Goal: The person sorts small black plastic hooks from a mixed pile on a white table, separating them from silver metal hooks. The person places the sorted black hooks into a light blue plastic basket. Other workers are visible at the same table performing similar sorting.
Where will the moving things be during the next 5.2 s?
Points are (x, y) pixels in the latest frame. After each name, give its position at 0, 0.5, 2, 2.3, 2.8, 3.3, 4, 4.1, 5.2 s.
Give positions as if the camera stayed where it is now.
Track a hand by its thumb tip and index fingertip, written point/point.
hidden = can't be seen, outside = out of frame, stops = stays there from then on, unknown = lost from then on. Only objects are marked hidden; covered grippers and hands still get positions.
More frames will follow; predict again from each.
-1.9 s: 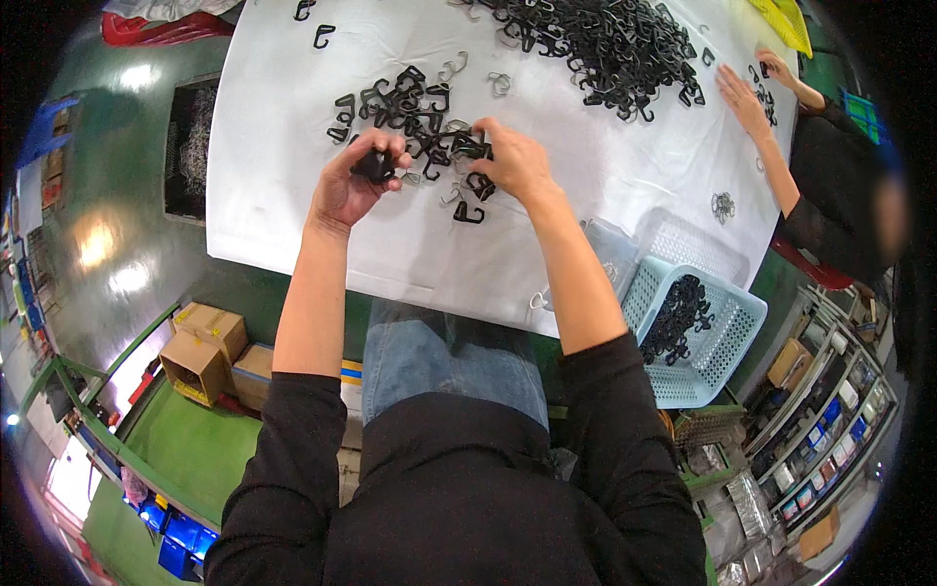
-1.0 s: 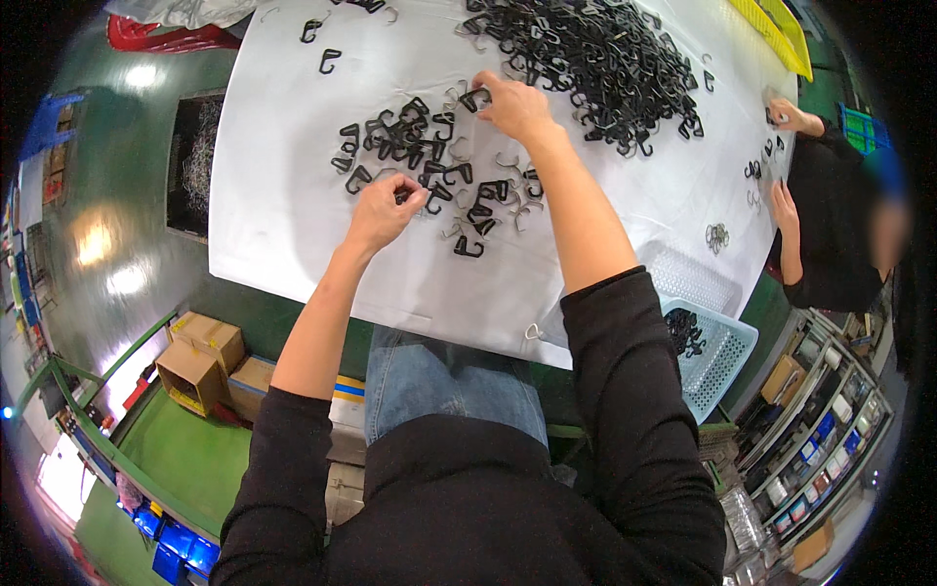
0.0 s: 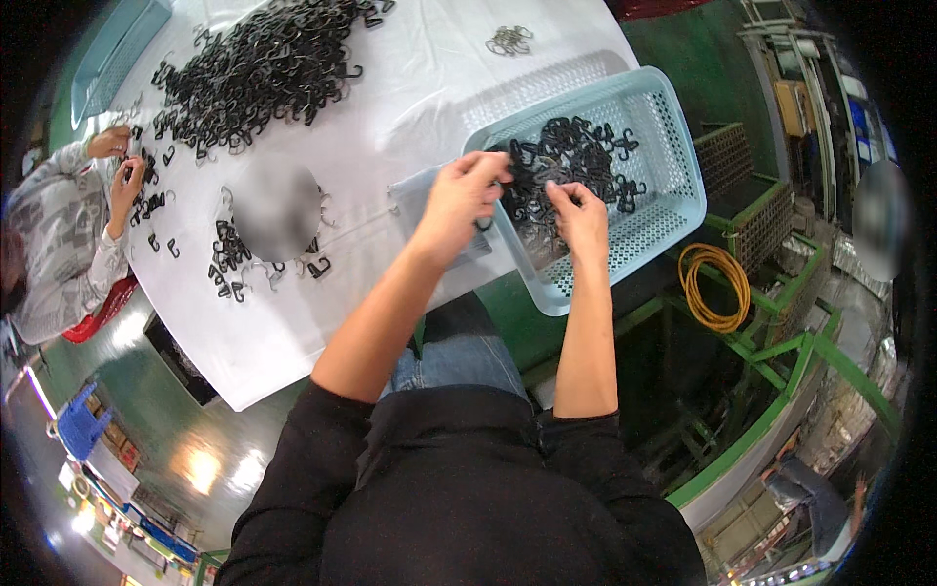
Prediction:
handful of black plastic hooks: (495, 183) (555, 185) hidden hidden hidden hidden hidden hidden hidden
black plastic hook: (553, 188) (574, 206) hidden hidden hidden hidden hidden hidden hidden
handful of black plastic hooks: hidden hidden (265, 248) (293, 234) (272, 249) (250, 286) (290, 265) (286, 269) (316, 280)
handful of black plastic hooks: hidden hidden (331, 181) (346, 185) (324, 239) (320, 205) (337, 178) (332, 181) (327, 218)
left hand: (501, 157)/(506, 166) (542, 172)/(541, 162) (256, 239)/(261, 235) (302, 222)/(292, 226) (277, 243)/(264, 254) (238, 277)/(243, 269) (282, 260)/(290, 252) (274, 260)/(279, 252) (320, 269)/(318, 269)
right hand: (546, 182)/(551, 195) (577, 210)/(583, 209) (335, 183)/(346, 168) (337, 176)/(336, 171) (325, 246)/(326, 227) (298, 201)/(304, 201) (307, 172)/(310, 173) (297, 184)/(300, 182) (333, 227)/(330, 215)

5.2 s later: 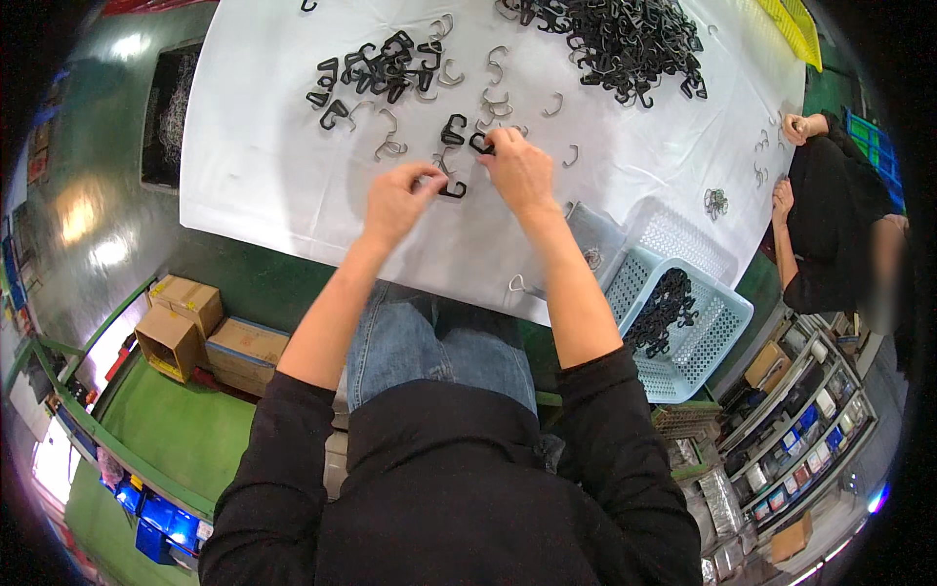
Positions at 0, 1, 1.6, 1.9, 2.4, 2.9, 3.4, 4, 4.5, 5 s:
handful of black plastic hooks: (423, 182) (432, 185) (393, 166) (412, 159) (569, 218) (626, 250) hidden hidden hidden hidden
handful of black plastic hooks: (488, 144) (460, 128) (471, 153) (555, 219) (663, 328) hidden hidden hidden hidden hidden
handful of black plastic hooks: hidden hidden hidden hidden hidden hidden hidden (442, 73) (362, 60) (381, 60)
left hand: (439, 178)/(433, 174) (445, 190)/(426, 179) (413, 172)/(404, 164) (421, 150)/(424, 150) (594, 208)/(588, 219) (643, 260)/(637, 260) (562, 155)/(564, 135) (447, 87)/(445, 73) (374, 47)/(353, 49) (399, 58)/(378, 55)
right hand: (483, 155)/(493, 144) (462, 132)/(469, 114) (468, 156)/(484, 140) (552, 214)/(556, 205) (658, 322)/(676, 319) (631, 287)/(631, 286) (514, 165)/(531, 154) (482, 110)/(484, 116) (453, 60)/(483, 69) (438, 70)/(469, 70)

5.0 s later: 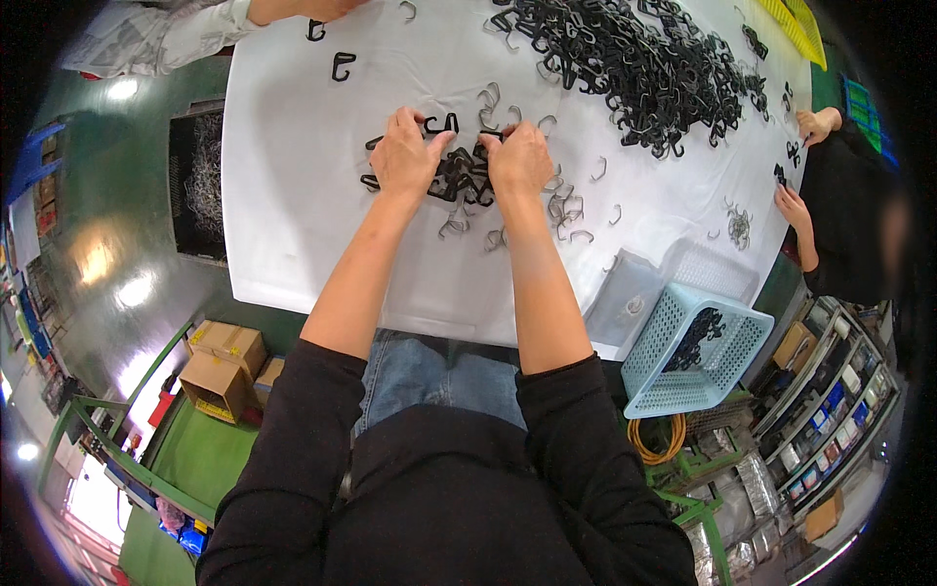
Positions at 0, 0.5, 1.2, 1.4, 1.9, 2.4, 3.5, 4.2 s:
handful of black plastic hooks: (425, 132) (317, 174) (380, 158) (349, 173) (344, 195) (377, 197) (400, 203) (424, 197)
handful of black plastic hooks: (498, 138) (488, 150) (544, 165) (581, 194) (491, 182) (560, 204) (572, 202) (535, 192)
left hand: (443, 129)/(420, 126) (316, 137)/(328, 137) (399, 147)/(384, 152) (343, 158)/(351, 165) (323, 164)/(338, 166) (390, 194)/(375, 195) (426, 198)/(414, 188) (439, 199)/(435, 195)
right hand: (482, 138)/(511, 134) (465, 142)/(464, 138) (522, 157)/(527, 163) (579, 168)/(574, 164) (463, 191)/(476, 185) (536, 180)/(534, 177) (576, 178)/(562, 162) (516, 197)/(523, 191)

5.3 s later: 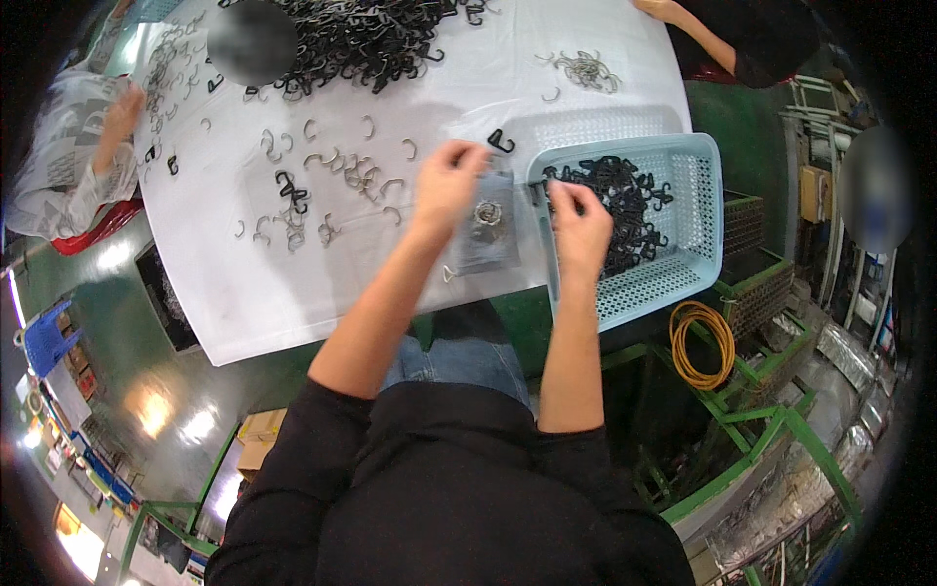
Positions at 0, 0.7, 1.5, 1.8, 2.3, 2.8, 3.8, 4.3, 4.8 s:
pile of silver metal hooks: (589, 72) (589, 72) (589, 72) (589, 72) (589, 72) (589, 72) (596, 72) (510, 94) (259, 226)
black plastic hook: (501, 141) (503, 137) (506, 144) (481, 140) hidden hidden hidden hidden hidden
black plastic hook: (286, 183) (286, 181) (290, 182) (275, 187) (251, 194) (435, 173) hidden hidden hidden
black plastic hook: (297, 201) (297, 201) (297, 201) (297, 201) (298, 204) (518, 189) hidden hidden hidden
left hand: (486, 154)/(485, 156) (301, 180)/(282, 181) (300, 192)/(292, 176) (285, 196)/(286, 175) (254, 198)/(251, 185) (441, 185)/(446, 164) (603, 84)/(602, 37) (526, 100)/(542, 82) (327, 207)/(311, 179)
right hand: (552, 189)/(554, 192) (485, 150)/(499, 123) (505, 150)/(522, 135) (472, 145)/(480, 137) (319, 195)/(330, 188) (540, 195)/(553, 195) (611, 259)/(615, 254) (608, 243)/(609, 238) (584, 199)/(585, 191)

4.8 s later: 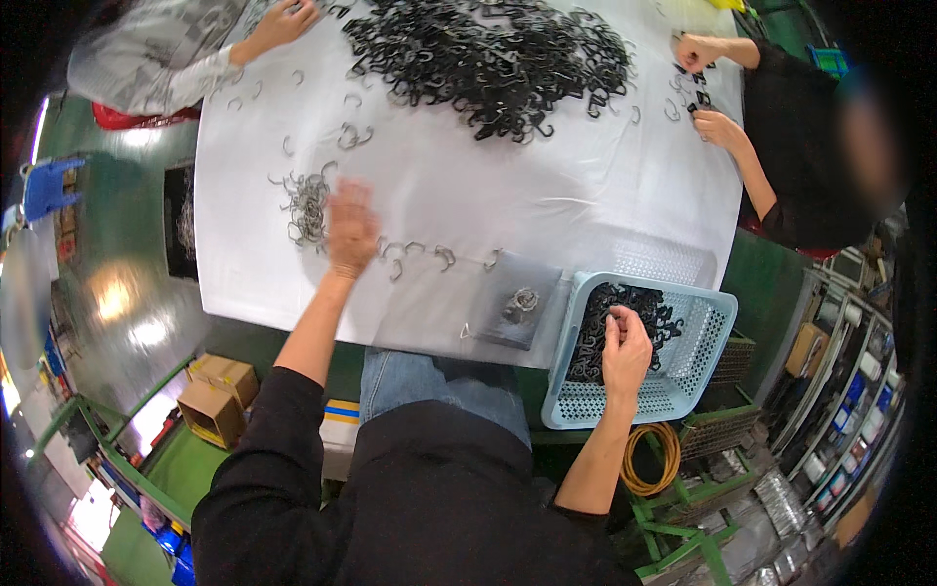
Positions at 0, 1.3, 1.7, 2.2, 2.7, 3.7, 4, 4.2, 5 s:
pile of silver metal hooks: (310, 208) (301, 218) (197, 223) (191, 223) hidden hidden hidden hidden hidden
clump of mixed black and silver hooks: hidden hidden hidden hidden hidden (432, 153) (412, 188) (415, 212) (415, 212)
handful of black plastic hooks: hidden hidden hidden hidden hidden hidden (324, 183) (302, 208) (336, 215)
left hand: (381, 218)/(379, 187) (379, 223)/(378, 195) (217, 191)/(205, 176) (333, 246)/(341, 219) (195, 195)/(182, 183) (415, 113)/(422, 122) (330, 175)/(329, 182) (306, 180)/(309, 193) (342, 215)/(351, 212)
right hand: (613, 319)/(616, 312) (554, 288)/(554, 277) (406, 259)/(408, 249) (357, 260)/(359, 250) (380, 257)/(383, 250) (431, 136)/(447, 123) (471, 213)/(474, 200) (477, 230)/(488, 214) (488, 234)/(503, 216)

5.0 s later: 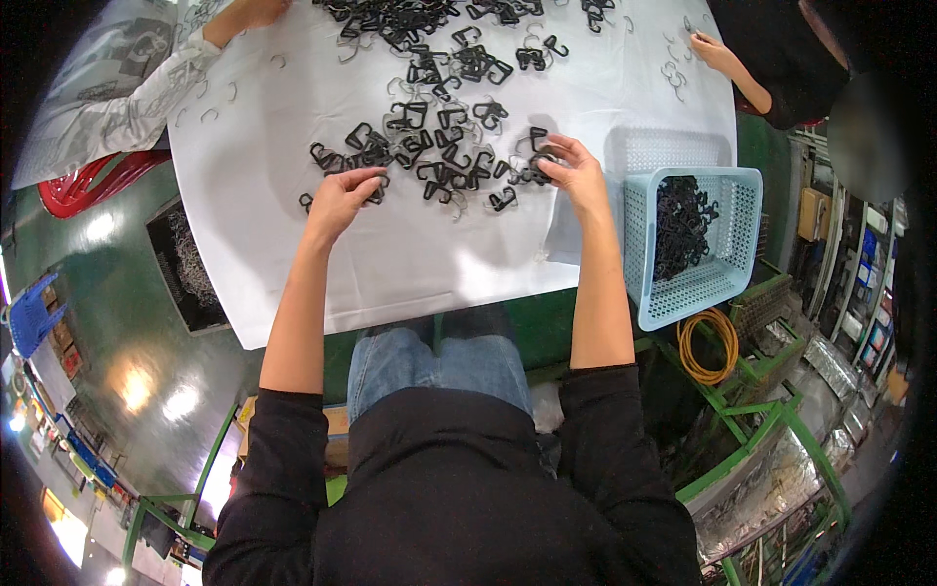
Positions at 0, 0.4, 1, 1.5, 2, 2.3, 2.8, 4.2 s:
handful of black plastic hooks: (372, 188) (408, 189) (463, 113) (408, 123) (412, 132) (408, 131) (363, 171) (313, 187)
handful of black plastic hooks: hidden (535, 129) (524, 130) (474, 111) (530, 126) (546, 141) (501, 138) (456, 165)
left hand: (380, 185)/(386, 180) (410, 171)/(418, 170) (478, 110)/(467, 112) (429, 117)/(421, 112) (437, 137)/(425, 139) (428, 134)/(413, 127) (376, 155)/(386, 139) (307, 160)/(321, 158)
right hand: (538, 161)/(544, 141) (535, 138)/(550, 127) (522, 135)/(532, 121) (477, 110)/(478, 95) (526, 130)/(530, 127) (544, 139)/(550, 137) (485, 148)/(479, 136) (440, 174)/(458, 154)

